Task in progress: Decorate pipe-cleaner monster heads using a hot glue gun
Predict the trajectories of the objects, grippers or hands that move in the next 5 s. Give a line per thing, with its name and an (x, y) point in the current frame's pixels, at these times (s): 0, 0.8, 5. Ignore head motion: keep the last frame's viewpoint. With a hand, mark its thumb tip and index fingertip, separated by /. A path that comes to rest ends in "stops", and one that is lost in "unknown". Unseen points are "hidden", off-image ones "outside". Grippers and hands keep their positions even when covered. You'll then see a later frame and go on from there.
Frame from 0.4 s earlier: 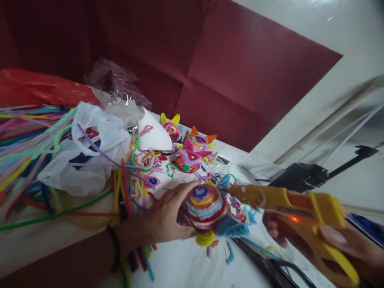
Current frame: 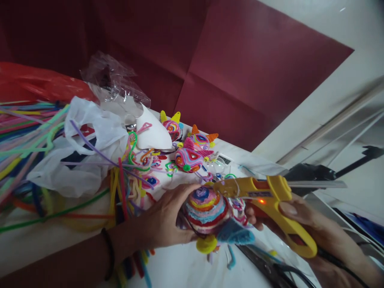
yellow hot glue gun: (271, 205) (262, 202) outside
left hand: (197, 237)/(199, 187) (198, 238)/(201, 189) (199, 200)/(196, 186)
right hand: (276, 204)/(245, 193) (263, 200)/(237, 194) outside

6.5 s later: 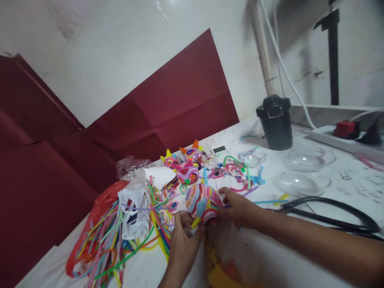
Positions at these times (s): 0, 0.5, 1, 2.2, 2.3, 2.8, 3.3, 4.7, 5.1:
striped monster head with blue horns: (203, 204) (203, 203) (204, 204) (206, 204) (205, 204) (204, 204) (205, 205) (168, 171) (171, 172)
left hand: (200, 223)/(190, 218) (200, 222)/(191, 216) (198, 223)/(191, 217) (202, 235)/(188, 212) (201, 233)/(186, 211) (203, 228)/(187, 209) (206, 236)/(189, 209) unknown
right hand: (214, 212)/(216, 200) (215, 215)/(214, 202) (216, 210)/(214, 195) (213, 210)/(216, 191) (213, 210)/(215, 192) (210, 213)/(211, 196) (210, 212)/(211, 197) (172, 181)/(175, 168) (174, 183)/(177, 172)

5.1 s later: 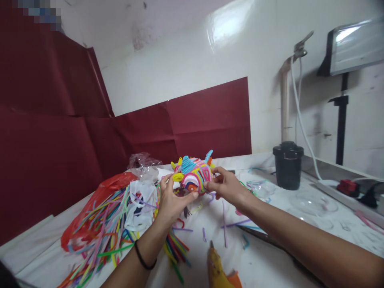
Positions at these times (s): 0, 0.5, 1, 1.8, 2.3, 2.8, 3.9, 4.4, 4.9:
striped monster head with blue horns: (195, 176) (195, 174) (191, 174) (179, 174) (175, 166) (186, 155) (202, 150) stops
left hand: (194, 193)/(181, 176) (194, 187)/(181, 174) (192, 186)/(177, 172) (183, 183)/(171, 176) (178, 173)/(169, 168) (185, 160)/(183, 157) (204, 158)/(198, 152) stops
right hand: (205, 184)/(206, 177) (208, 185)/(203, 174) (212, 185)/(201, 168) (200, 183)/(191, 167) (213, 182)/(210, 170) (220, 173)/(219, 167) (214, 153)/(216, 154) stops

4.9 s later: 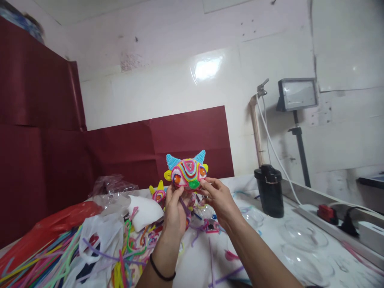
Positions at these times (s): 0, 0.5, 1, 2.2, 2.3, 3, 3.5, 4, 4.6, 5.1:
striped monster head with blue horns: (188, 174) (189, 174) (188, 177) (190, 180) (190, 180) (189, 180) (194, 180) (197, 180) stops
left hand: (184, 186)/(180, 181) (182, 184)/(182, 179) (183, 185)/(182, 180) (185, 187)/(185, 185) (185, 187)/(185, 185) (175, 187)/(182, 183) (181, 188)/(188, 185) (187, 191)/(191, 187) (189, 190)/(189, 184) (189, 188)/(186, 186)
right hand: (199, 179)/(203, 180) (199, 180)/(203, 182) (197, 184)/(200, 185) (202, 190)/(201, 187) (203, 190)/(201, 187) (203, 191)/(201, 188) (198, 184)/(203, 186) (197, 184)/(207, 186) (200, 181)/(209, 184) (198, 183)/(208, 182)

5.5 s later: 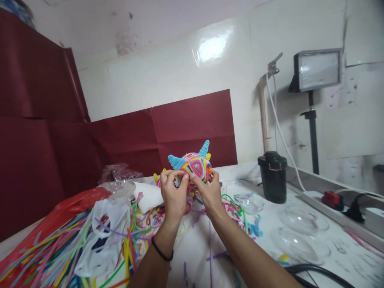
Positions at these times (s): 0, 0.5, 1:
left hand: (185, 174)/(184, 173) (182, 174)/(184, 175) (173, 171)/(175, 173)
right hand: (191, 173)/(205, 170) (191, 174)/(204, 171) (199, 168)/(208, 169)

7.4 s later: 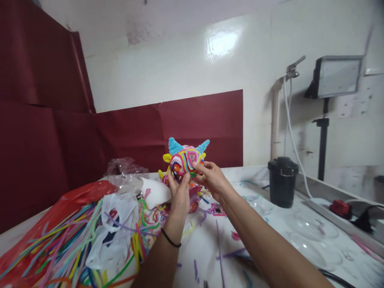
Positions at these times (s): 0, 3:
striped monster head with blue horns: (187, 161) (178, 178)
left hand: (188, 172)/(174, 164) (169, 174)/(163, 172)
right hand: (190, 161)/(200, 164) (189, 175)/(192, 176)

